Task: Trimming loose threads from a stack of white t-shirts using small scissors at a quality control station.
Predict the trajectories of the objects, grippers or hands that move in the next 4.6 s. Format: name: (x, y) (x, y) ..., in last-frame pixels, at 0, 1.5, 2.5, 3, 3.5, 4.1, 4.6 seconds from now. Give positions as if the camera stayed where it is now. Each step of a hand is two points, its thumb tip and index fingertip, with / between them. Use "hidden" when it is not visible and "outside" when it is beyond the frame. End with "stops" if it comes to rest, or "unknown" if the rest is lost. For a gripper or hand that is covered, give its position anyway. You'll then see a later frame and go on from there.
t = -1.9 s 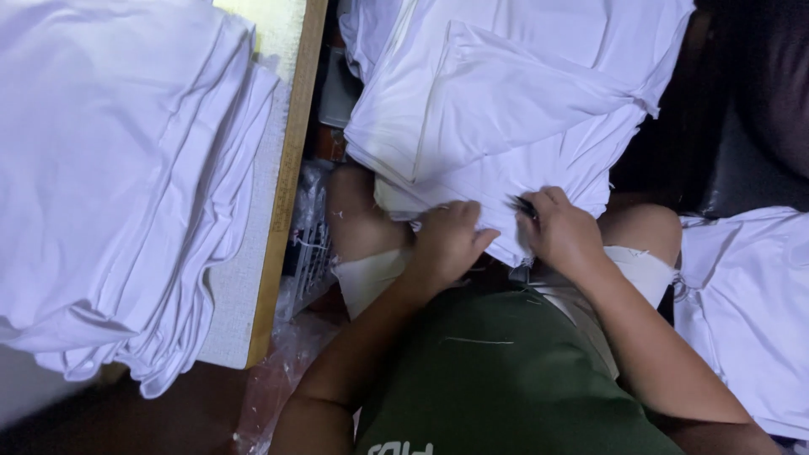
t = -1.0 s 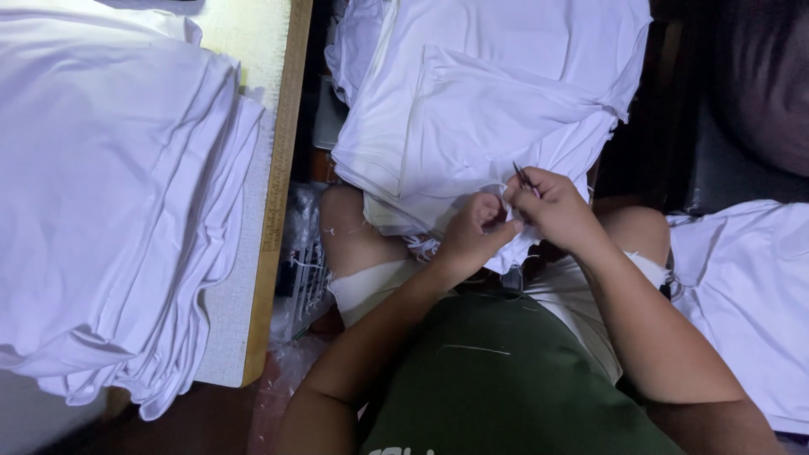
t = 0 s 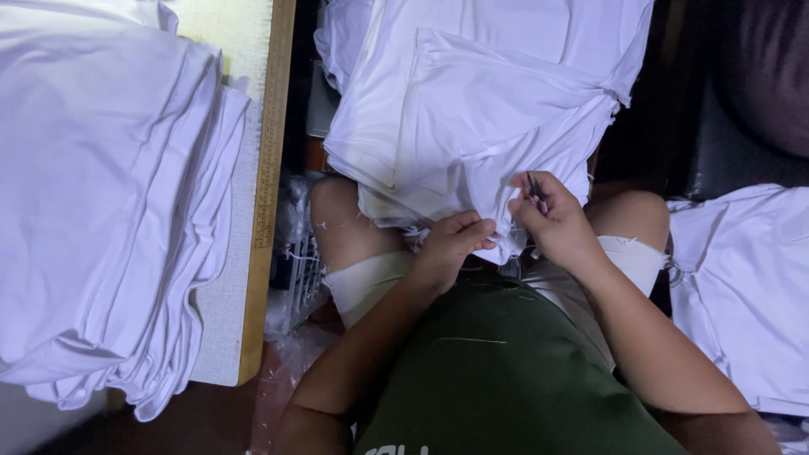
small black thread snips: (536, 193) (515, 226) (524, 234) (513, 232) (521, 226) (523, 208) (523, 211)
left hand: (491, 221)/(491, 231) (484, 213)/(488, 235) (473, 211)/(479, 222) (481, 216)/(486, 226) (491, 223)/(492, 228) (476, 221)/(483, 202) (485, 219)/(490, 213)
right hand: (513, 204)/(514, 186) (510, 236)/(511, 222) (515, 245)/(522, 219) (508, 241)/(510, 222) (505, 229)/(506, 212) (500, 209)/(504, 224) (504, 213)/(507, 224)

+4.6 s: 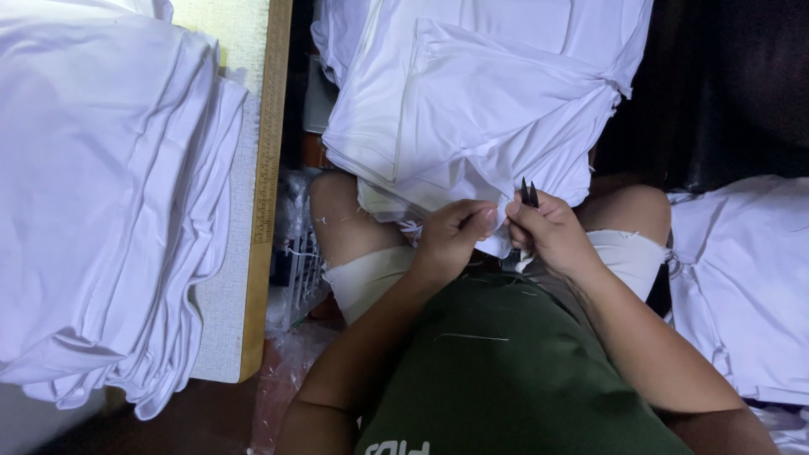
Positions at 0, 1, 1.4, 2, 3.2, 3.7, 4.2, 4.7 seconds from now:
small black thread snips: (528, 202) (541, 216) (554, 192) (499, 220) (518, 234) (466, 216) (486, 215) (435, 188)
white t-shirt: (503, 158) (504, 158) (499, 156) (496, 122) hidden hidden hidden hidden
white t-shirt: hidden hidden hidden hidden (500, 159) (473, 139) (461, 145) (446, 129)
left hand: (490, 211)/(495, 205) (495, 216)/(502, 211) (495, 250)/(466, 248) (430, 155)/(433, 151) (480, 210)/(474, 233) (451, 194)/(460, 198) (442, 196)/(451, 205) (416, 184)/(427, 194)
right hand: (509, 204)/(511, 216) (526, 213)/(525, 226) (530, 195)/(533, 202) (496, 229)/(498, 210) (499, 235)/(500, 229) (478, 231)/(468, 205) (462, 214)/(464, 206) (422, 204)/(436, 183)

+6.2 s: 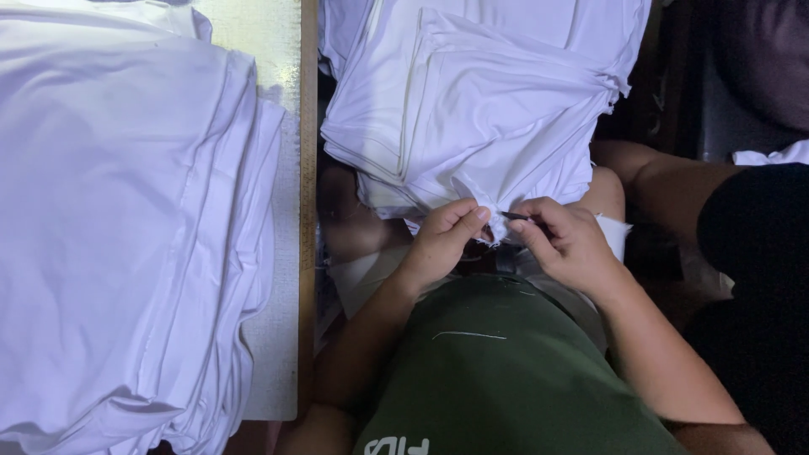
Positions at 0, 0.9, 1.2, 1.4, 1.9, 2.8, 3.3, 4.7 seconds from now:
small black thread snips: (520, 217) (536, 228) (529, 224) (523, 258) (546, 220) (569, 209) (573, 202) (588, 200)
white t-shirt: (503, 149) (511, 154) (514, 155) (514, 155) (525, 148) (532, 159) (527, 155) (525, 153)
left hand: (491, 207)/(491, 229) (494, 207)/(499, 221) (498, 213)/(497, 233) (490, 213)/(489, 231) (528, 223)/(524, 214) (547, 242)/(538, 216) (525, 215)/(528, 220) (551, 254)/(526, 219)
right hand: (517, 225)/(519, 218) (531, 240)/(538, 213) (525, 237)/(528, 215) (526, 267)/(526, 253) (528, 222)/(527, 210) (546, 216)/(543, 220) (552, 210)/(549, 219) (565, 206)/(568, 215)

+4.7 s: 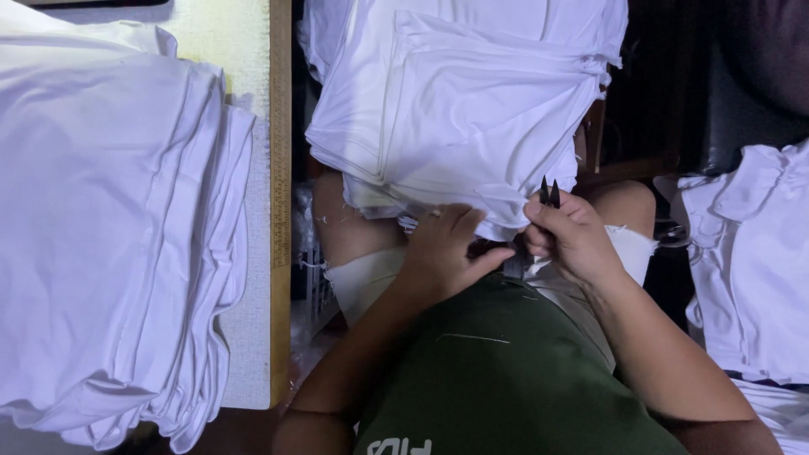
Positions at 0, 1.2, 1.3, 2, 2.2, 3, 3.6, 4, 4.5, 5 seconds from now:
small black thread snips: (550, 198) (518, 217) (518, 219) (527, 213) (517, 201) (527, 226) (522, 218) (515, 215) (528, 259) (509, 252)
left hand: (509, 252)/(483, 218) (488, 234)/(479, 221) (486, 232)/(478, 231) (487, 232)/(480, 254) (480, 256)/(458, 258) (489, 216)/(488, 236) (484, 204)/(485, 229) (483, 208)/(488, 227) stops
right hand: (528, 204)/(531, 214) (504, 226)/(502, 226) (503, 227)/(501, 227) (509, 218)/(509, 222) (503, 210)/(501, 212) (511, 226)/(507, 221) (516, 232)/(518, 203) (509, 227)/(513, 205) (511, 269)/(515, 246) (506, 265)/(503, 248)

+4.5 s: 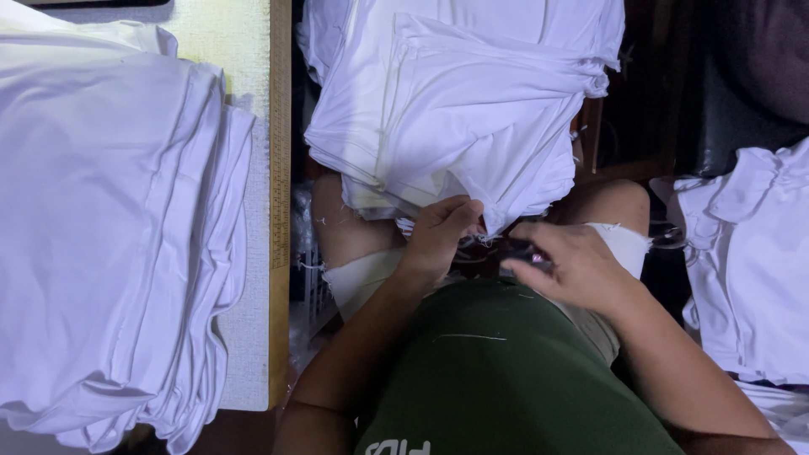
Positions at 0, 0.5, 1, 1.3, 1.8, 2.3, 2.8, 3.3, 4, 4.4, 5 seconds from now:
small black thread snips: (526, 255) (507, 249) (520, 222) (513, 217) (509, 216) (513, 249) (517, 217) (509, 264) (495, 232) (519, 246) (520, 221)
left hand: (477, 201)/(480, 222) (477, 207)/(480, 221) (473, 198)/(472, 222) (472, 200)/(475, 217) (475, 204)/(482, 213) (472, 201)/(479, 213) (474, 202)/(478, 215) (472, 200)/(477, 216) (481, 201)/(484, 213) (469, 191)/(469, 211) (495, 222)/(492, 201)
right hand: (509, 265)/(513, 242) (504, 261)/(501, 245) (514, 235)/(520, 204) (508, 230)/(516, 203) (506, 229)/(512, 203) (518, 259)/(520, 238) (509, 229)/(518, 203) (511, 268)/(514, 258) (501, 238)/(491, 213) (507, 261)/(512, 227) (499, 218)/(500, 204)

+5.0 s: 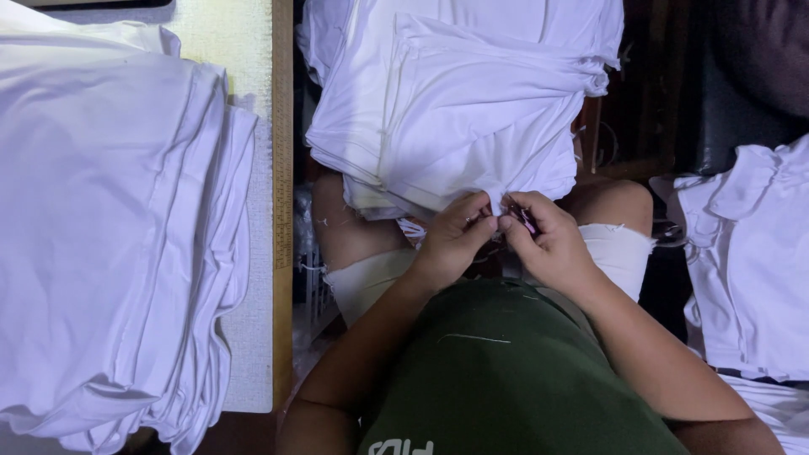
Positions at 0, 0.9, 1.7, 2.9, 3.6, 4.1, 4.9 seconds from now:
small black thread snips: (521, 219) (534, 189) (548, 198) (562, 189) (482, 220) (520, 240) (528, 195)
white t-shirt: (488, 152) (490, 147) (492, 145) (490, 145) (484, 101) hidden hidden
left hand: (496, 221)/(493, 199) (517, 224)/(506, 184) (497, 200)/(504, 208) (507, 248)/(482, 232) (431, 36)/(420, 33) (468, 220)/(468, 236) (464, 223)/(447, 248)
right hand: (500, 216)/(501, 202) (513, 195)/(515, 209) (533, 201)/(527, 210) (541, 195)/(540, 201) (475, 233)/(486, 209) (501, 246)/(508, 239) (507, 200)/(509, 212)

